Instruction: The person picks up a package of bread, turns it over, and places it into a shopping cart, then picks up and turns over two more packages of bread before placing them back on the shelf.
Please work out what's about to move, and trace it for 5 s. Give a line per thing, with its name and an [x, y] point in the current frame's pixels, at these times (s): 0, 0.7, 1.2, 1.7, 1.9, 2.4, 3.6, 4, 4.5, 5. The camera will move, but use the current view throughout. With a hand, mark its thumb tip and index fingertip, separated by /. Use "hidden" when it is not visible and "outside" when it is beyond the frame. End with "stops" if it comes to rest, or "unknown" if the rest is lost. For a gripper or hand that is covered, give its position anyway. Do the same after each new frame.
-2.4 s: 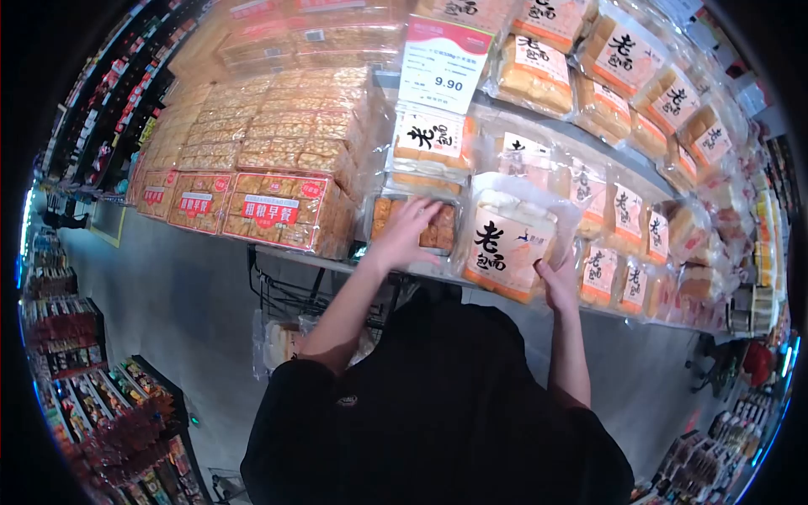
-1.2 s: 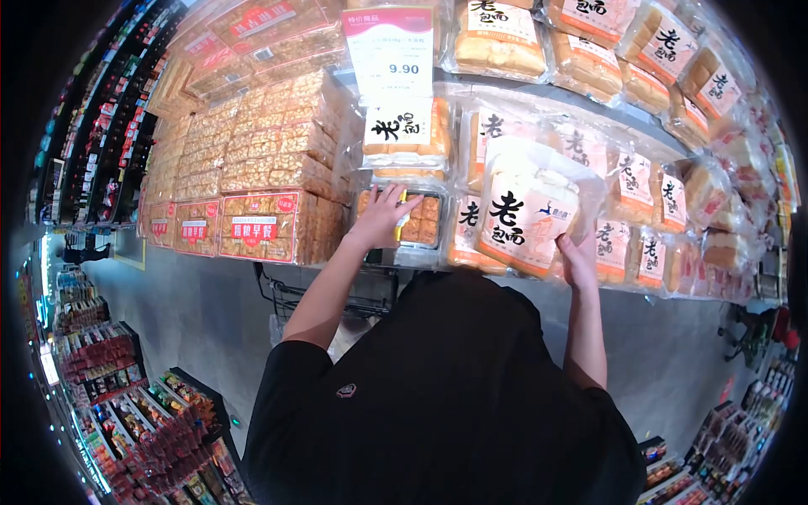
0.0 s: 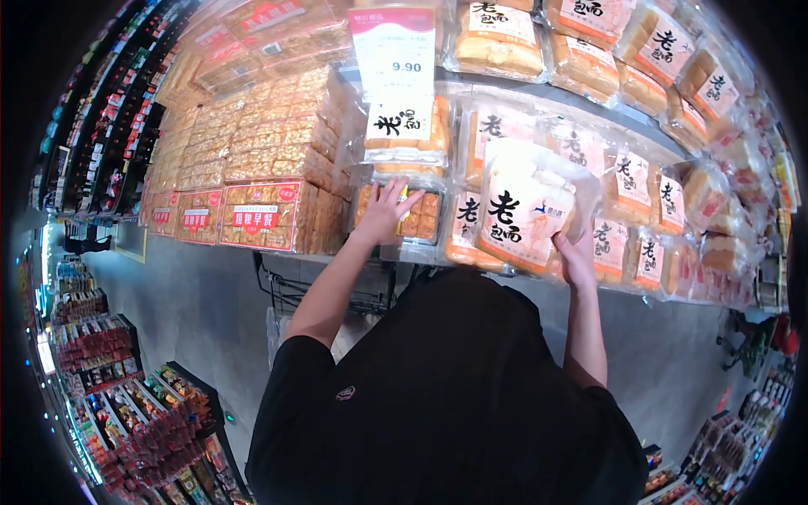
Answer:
bread bag with orange and white label: [528, 215] [525, 217] [544, 170] [558, 121] stops
left hand: [399, 240]/[423, 192] [409, 242]/[420, 192] [409, 244]/[402, 197] [407, 221]/[382, 186] [389, 207]/[356, 184] [379, 203]/[366, 201] [392, 245]/[380, 192] [407, 279]/[389, 248] [334, 208]/[384, 207] [344, 205]/[372, 211]
right hand: [556, 234]/[566, 203] [547, 234]/[559, 205] [577, 193]/[576, 162] [587, 139]/[603, 118] [589, 146]/[614, 124] [441, 228]/[446, 202] [415, 237]/[425, 169] [429, 252]/[429, 211] [433, 264]/[438, 234] [431, 252]/[440, 201]

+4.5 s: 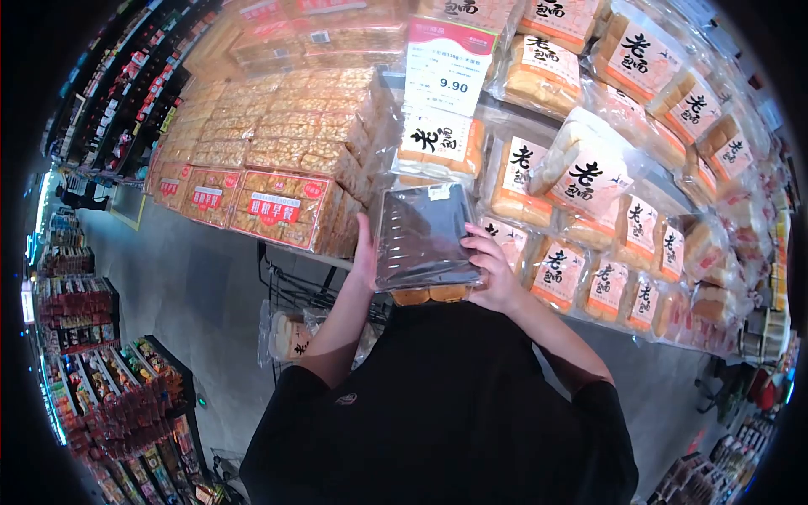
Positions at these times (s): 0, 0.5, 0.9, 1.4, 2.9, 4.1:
clear cake box with yellow label: [427, 240] [431, 242] [415, 224] [409, 221] [416, 225] [418, 238]
left hand: [360, 213]/[410, 220] [371, 212]/[396, 222] [387, 218]/[370, 204] [379, 200]/[370, 195] [388, 213]/[381, 203] [410, 64]/[404, 67]
right hand: [455, 285]/[471, 259] [454, 273]/[476, 227] [447, 242]/[479, 213] [431, 229]/[445, 227] [431, 257]/[445, 213] [518, 278]/[535, 261]

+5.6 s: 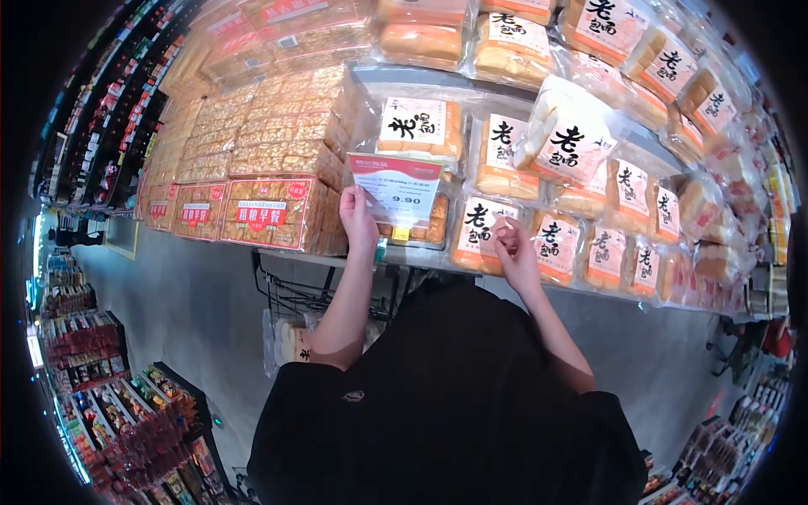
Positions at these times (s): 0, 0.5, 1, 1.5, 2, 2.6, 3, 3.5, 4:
red and white 9.90 price sign: [394, 191] [390, 198] [393, 195] [393, 192] [393, 194] [392, 195] [391, 196] [393, 195] [419, 62]
left hand: [356, 187]/[363, 192] [368, 192]/[368, 189] [398, 230]/[365, 194] [397, 222]/[367, 191] [394, 217]/[368, 194] [373, 208]/[365, 194] [375, 206]/[367, 194] [378, 208]/[366, 195] [385, 178]/[362, 157]
right hand: [496, 244]/[505, 220] [431, 212]/[433, 189] [422, 200]/[427, 198] [421, 201]/[424, 198] [420, 202]/[425, 199] [425, 203]/[427, 199] [424, 203]/[426, 200] [422, 199]/[430, 201] [438, 97]/[445, 84]

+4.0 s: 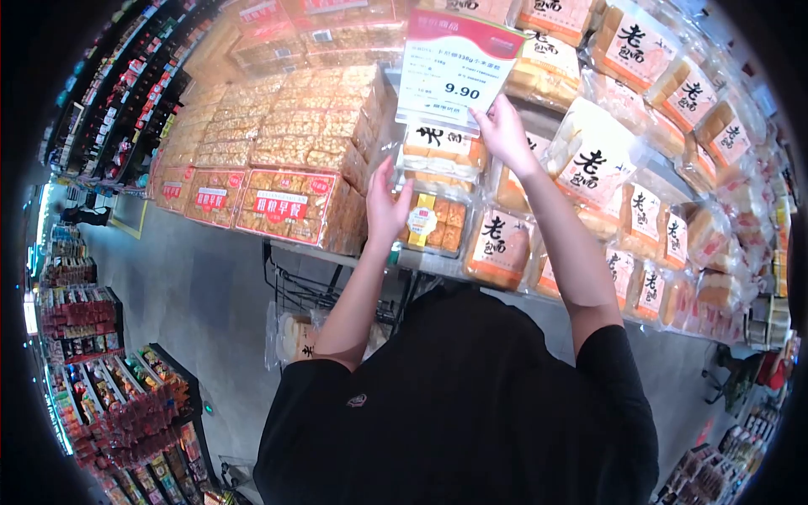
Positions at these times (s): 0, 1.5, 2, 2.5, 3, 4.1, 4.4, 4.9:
bread bag with orange and white label: [593, 157] [593, 157] [590, 154] [475, 199] [427, 192] stops
left hand: [410, 182]/[389, 159] [434, 210]/[427, 195] [568, 193]/[549, 140] [455, 247]/[425, 186] [414, 237]/[375, 194] [423, 242]/[380, 196] [425, 240]/[378, 199] [408, 221]/[388, 192]
right hand: [471, 108]/[478, 96] [634, 176]/[662, 170] [601, 174]/[623, 154] [487, 226]/[525, 179] [436, 217]/[461, 183] [438, 245]/[460, 205] [436, 245]/[453, 198] [438, 243]/[449, 200]

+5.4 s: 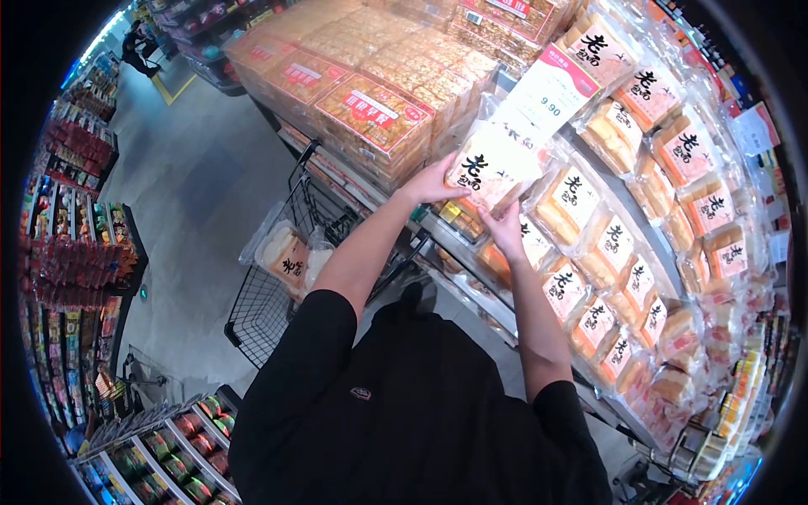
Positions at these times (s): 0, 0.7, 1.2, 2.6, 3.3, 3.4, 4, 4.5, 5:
bread bag with orange and white label: [319, 263] [319, 263] [330, 271] [364, 301] [494, 344] [504, 351] [511, 351] [533, 347] [567, 295]
left hand: [468, 193]/[460, 152] [378, 290]/[375, 286] [328, 285]/[298, 265] [286, 339]/[335, 300] [466, 380]/[491, 323] [485, 386]/[508, 347] [542, 369]/[555, 386] [550, 337]/[548, 333] [569, 320]/[591, 264]
right hand: [480, 209]/[500, 190] [471, 284]/[472, 284] [448, 345]/[453, 331] [343, 386]/[403, 310] [529, 403]/[536, 374] [542, 411]/[545, 378] [560, 398]/[576, 384] [583, 400]/[589, 380] [608, 317]/[616, 305]

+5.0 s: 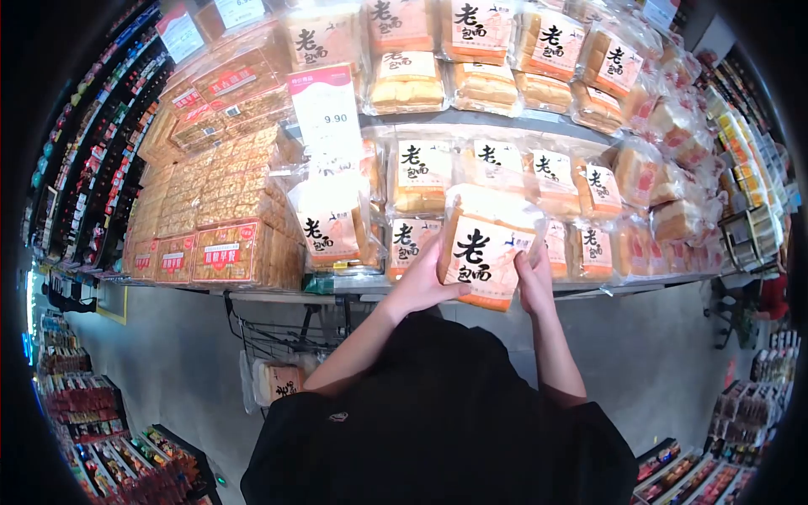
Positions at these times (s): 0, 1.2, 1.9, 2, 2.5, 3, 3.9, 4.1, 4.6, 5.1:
bread bag with orange and white label: [487, 249] [463, 138] stops
left hand: [472, 292]/[455, 223] [443, 130]/[422, 114] [447, 140]/[417, 121] [449, 150]/[421, 129] [413, 127]/[405, 124] [402, 93]/[409, 118] [452, 161]/[416, 127] [447, 160]/[413, 126] [450, 156]/[423, 139] [445, 159]/[415, 131]
right hand: [516, 251]/[524, 228] [488, 140]/[495, 128] [493, 133]/[497, 124] [493, 133]/[495, 124] [490, 134]/[493, 125] [493, 131]/[495, 123] [487, 136]/[492, 128] stops

